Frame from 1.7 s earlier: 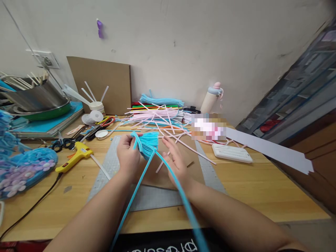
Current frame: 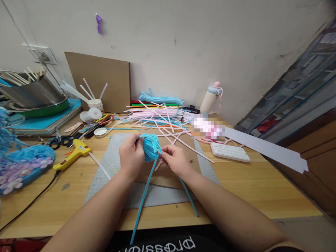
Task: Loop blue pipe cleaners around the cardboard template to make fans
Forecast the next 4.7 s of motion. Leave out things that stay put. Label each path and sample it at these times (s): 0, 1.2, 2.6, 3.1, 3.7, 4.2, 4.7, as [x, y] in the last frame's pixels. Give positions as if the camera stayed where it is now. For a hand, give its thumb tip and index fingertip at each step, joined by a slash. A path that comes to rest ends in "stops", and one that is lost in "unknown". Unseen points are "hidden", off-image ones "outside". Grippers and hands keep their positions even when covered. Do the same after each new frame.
blue pipe cleaner fan: [150, 147] [154, 151] [145, 136] [144, 138] [149, 148] [155, 137] [170, 140]
left hand: [143, 139]/[145, 141] [147, 138]/[147, 139] [144, 138]/[147, 136] [145, 144]/[148, 143] [148, 140]/[153, 134] [154, 128]/[151, 132] [159, 138]/[160, 134]
right hand: [158, 152]/[159, 155] [161, 153]/[159, 136] [173, 134]/[167, 136] [157, 154]/[155, 152] [167, 160]/[163, 149] [185, 139]/[178, 127] [177, 145]/[179, 127]

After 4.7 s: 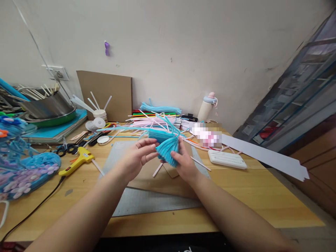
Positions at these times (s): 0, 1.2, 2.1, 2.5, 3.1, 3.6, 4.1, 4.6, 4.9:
blue pipe cleaner fan: [166, 147] [153, 167] [142, 170] [141, 170] [141, 171] [142, 171] [140, 171] [140, 173] [138, 170]
small cardboard template: [172, 170] [172, 170] [172, 170] [177, 149] [154, 145] stops
left hand: [156, 145]/[156, 141] [145, 148]/[149, 149] [155, 152]/[156, 155] [151, 152]/[153, 151] [151, 152]/[152, 155] [152, 151]/[153, 152] [151, 151]/[153, 154] [151, 151]/[152, 154] [145, 147]/[146, 150]
right hand: [172, 151]/[174, 135] [167, 151]/[152, 164] [168, 172]/[173, 156] [173, 163]/[176, 152] [172, 149]/[173, 146] [171, 151]/[172, 147] [172, 151]/[172, 147] [171, 152]/[170, 148] [169, 156]/[174, 161]

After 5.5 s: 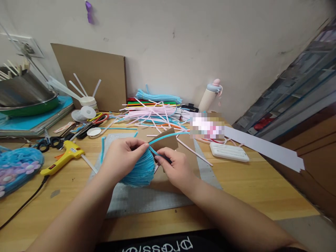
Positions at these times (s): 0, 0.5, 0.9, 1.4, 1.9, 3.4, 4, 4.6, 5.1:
blue pipe cleaner fan: [140, 169] [134, 166] [134, 167] [135, 169] [135, 193] [133, 195] [133, 186] [135, 182] [134, 183]
small cardboard template: [164, 143] [160, 142] [161, 142] [162, 145] [176, 186] [158, 173] [156, 170] [162, 154] [163, 150]
left hand: [149, 145]/[149, 149] [142, 141]/[141, 146] [141, 141]/[139, 145] [142, 141]/[140, 146] [153, 167]/[152, 170] [149, 163]/[146, 170] [148, 154]/[146, 160] [150, 151]/[149, 155] [150, 152]/[148, 156]
right hand: [157, 158]/[154, 159] [155, 163]/[159, 170] [157, 165]/[162, 175] [155, 168]/[161, 176] [158, 174]/[161, 170] [155, 161]/[157, 161] [155, 161]/[151, 162] [161, 163]/[150, 154] [159, 166]/[149, 155]

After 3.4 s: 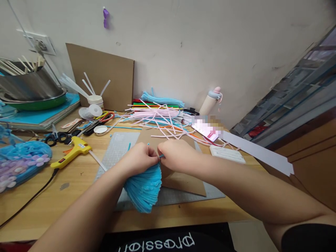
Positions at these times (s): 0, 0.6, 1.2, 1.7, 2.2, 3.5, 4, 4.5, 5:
blue pipe cleaner fan: [144, 187] [145, 178] [147, 175] [146, 176] [146, 176] [146, 182] [147, 181] [146, 182] [145, 179]
small cardboard template: [166, 169] [165, 165] [171, 151] [172, 148] [172, 147] [165, 161] [166, 157] [166, 159] [170, 156]
left hand: [159, 159]/[155, 165] [158, 151]/[155, 156] [160, 148]/[158, 152] [160, 149]/[157, 153] [160, 148]/[156, 153] [160, 153]/[157, 159] [159, 150]/[158, 155] [159, 151]/[156, 157] [160, 151]/[155, 158]
right hand: [164, 158]/[165, 158] [165, 157]/[160, 158] [170, 159]/[160, 151] [168, 162]/[158, 152] [169, 154]/[162, 152] [166, 153]/[164, 154] [163, 148]/[163, 149] [165, 152]/[162, 151] [169, 151]/[166, 139]

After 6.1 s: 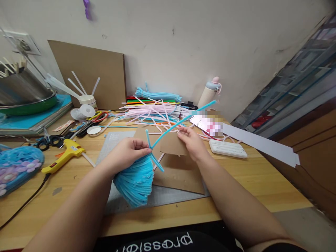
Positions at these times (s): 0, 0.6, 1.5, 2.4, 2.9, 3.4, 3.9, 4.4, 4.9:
blue pipe cleaner fan: [135, 180] [139, 180] [142, 179] [143, 181] [142, 181] [139, 186] [138, 187] [132, 175] [130, 173]
left hand: [152, 151]/[149, 155] [151, 146]/[153, 151] [156, 155]/[157, 155] [156, 155]/[156, 157] [157, 156]/[156, 157] [157, 157]/[155, 159] [156, 157]/[155, 160] [147, 145]/[143, 151] [143, 141]/[141, 147]
right hand: [177, 133]/[179, 129] [157, 154]/[156, 155] [161, 153]/[159, 149] [159, 154]/[158, 153] [161, 152]/[160, 151] [160, 155]/[160, 156] [161, 153]/[161, 155] [162, 159]/[160, 156] [154, 168]/[152, 166]

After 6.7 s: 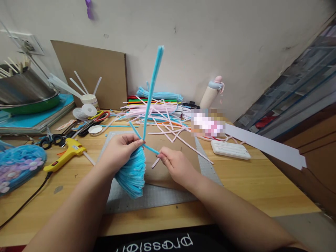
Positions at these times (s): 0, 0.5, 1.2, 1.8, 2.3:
blue pipe cleaner fan: [131, 173] [142, 162] [168, 173] [159, 161] [163, 141]
left hand: [146, 142]/[143, 147] [143, 135]/[142, 139] [150, 151]/[152, 149] [132, 132]/[135, 130] [125, 128]/[126, 124]
right hand: [159, 155]/[162, 163] [154, 157]/[150, 156] [165, 152]/[155, 158] [164, 153]/[161, 152] [175, 136]/[171, 130]

